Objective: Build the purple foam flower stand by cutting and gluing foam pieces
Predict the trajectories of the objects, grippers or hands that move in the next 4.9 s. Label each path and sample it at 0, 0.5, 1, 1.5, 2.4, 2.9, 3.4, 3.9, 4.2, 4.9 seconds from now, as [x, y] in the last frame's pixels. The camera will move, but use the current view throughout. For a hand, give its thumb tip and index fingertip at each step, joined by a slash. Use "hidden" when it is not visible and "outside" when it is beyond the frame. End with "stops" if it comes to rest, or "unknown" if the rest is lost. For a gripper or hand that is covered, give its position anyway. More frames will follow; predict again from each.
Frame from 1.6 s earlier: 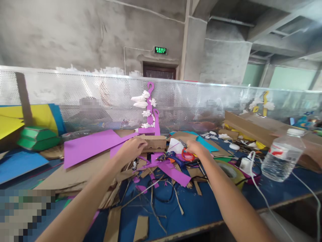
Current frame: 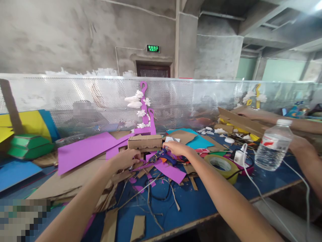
thin purple foam strip: [146, 165] [146, 165] [146, 165] [145, 164] [141, 155] [142, 159] [148, 151] [149, 144] [146, 140] [146, 138]
blue hot glue gun: [169, 158] [169, 158] [170, 156] [170, 142] [166, 157] [165, 160] stops
left hand: [138, 161]/[139, 161] [138, 161]/[139, 161] [138, 161]/[140, 161] [140, 162]/[140, 161] [131, 152]/[135, 152] [137, 149]/[138, 151] [146, 153]/[146, 153] [139, 146]/[140, 147] [131, 140]/[131, 137] [130, 141]/[131, 139]
right hand: [169, 150]/[163, 149] [161, 150]/[163, 153] [162, 145]/[164, 149] [169, 128]/[167, 132] [163, 146]/[163, 151] [159, 148]/[161, 149] [151, 152]/[149, 150] [159, 142]/[159, 145] [163, 140]/[162, 142] [162, 138]/[162, 141]

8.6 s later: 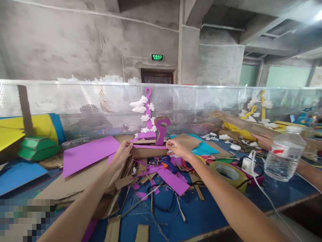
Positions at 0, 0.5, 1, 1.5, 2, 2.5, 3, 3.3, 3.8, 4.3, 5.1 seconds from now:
thin purple foam strip: [150, 147] [150, 147] [150, 147] [150, 147] [150, 147] [150, 146] [150, 145] [150, 146] [151, 142] [151, 140] [150, 155]
cardboard base with plain purple hook: [149, 153] [150, 152] [150, 153] [150, 153] [150, 153] [150, 151] [150, 150] [150, 150] [151, 147] [150, 145] [151, 143]
left hand: [135, 143]/[133, 145] [136, 147]/[132, 149] [136, 148]/[132, 148] [136, 148]/[132, 148] [136, 147]/[132, 148] [138, 151]/[136, 141] [138, 149]/[137, 139] [139, 150]/[138, 139] [137, 146]/[135, 139] [137, 146]/[136, 139] [140, 141]/[142, 140]
right hand: [165, 146]/[168, 148] [166, 145]/[168, 147] [167, 145]/[168, 146] [166, 146]/[168, 147] [166, 146]/[168, 146] [166, 144]/[168, 144] [167, 145]/[166, 144] [167, 145]/[167, 144] [168, 142]/[168, 144] [166, 141]/[167, 143] [164, 141]/[162, 143]

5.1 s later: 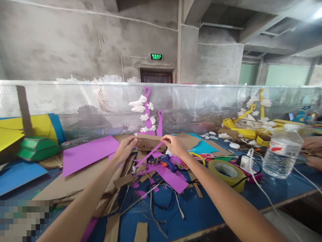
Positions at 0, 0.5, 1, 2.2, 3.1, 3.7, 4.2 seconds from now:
orange-handled scissors: [185, 163] [185, 163] [188, 160] [169, 138] [152, 156] stops
thin purple foam strip: [149, 154] [149, 146] [137, 149] [140, 145] [139, 141] stops
left hand: [139, 141]/[141, 140] [147, 151]/[146, 154] [143, 146]/[141, 147] [143, 144]/[140, 146] [139, 138]/[137, 141] stops
right hand: [163, 140]/[161, 142] [166, 139]/[165, 137] [189, 162]/[188, 154] [164, 138]/[163, 142] [149, 157]/[153, 159] stops

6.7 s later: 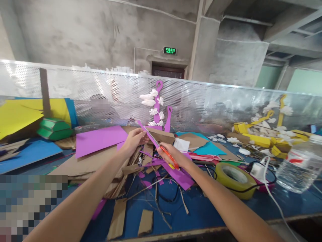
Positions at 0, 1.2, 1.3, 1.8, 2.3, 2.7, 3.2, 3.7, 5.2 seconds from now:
orange-handled scissors: [162, 149] [163, 150] [163, 150] [162, 150] [162, 150] [163, 150] [162, 151] [163, 151] [186, 149]
left hand: [148, 132]/[146, 134] [147, 132]/[144, 134] [147, 132]/[145, 134] [146, 132]/[143, 133] [145, 131]/[142, 133] [148, 132]/[144, 134] [147, 132]/[144, 134] [149, 134]/[146, 135] [153, 140]/[152, 138]
right hand: [156, 150]/[161, 154] [156, 149]/[162, 153] [156, 149]/[162, 153] [156, 149]/[161, 153] [155, 149]/[161, 154] [155, 149]/[162, 154] [155, 151]/[160, 155] [155, 150]/[161, 155] [189, 148]/[188, 146]

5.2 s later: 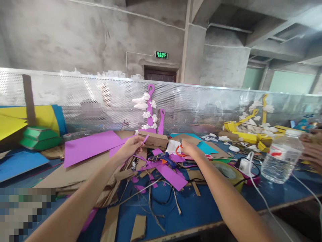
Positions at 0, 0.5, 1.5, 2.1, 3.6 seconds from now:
orange-handled scissors: [180, 150] [182, 159] stops
thin purple foam strip: [142, 145] [152, 150] [152, 142] [154, 139] [154, 147]
left hand: [146, 143]/[145, 141] [151, 152]/[150, 150] [137, 140]/[137, 135] [138, 141]/[138, 140] [139, 148]/[137, 151]
right hand: [182, 149]/[182, 147] [165, 146]/[164, 145] [168, 138]/[168, 140] [169, 138]/[170, 140] [168, 141]/[169, 143]

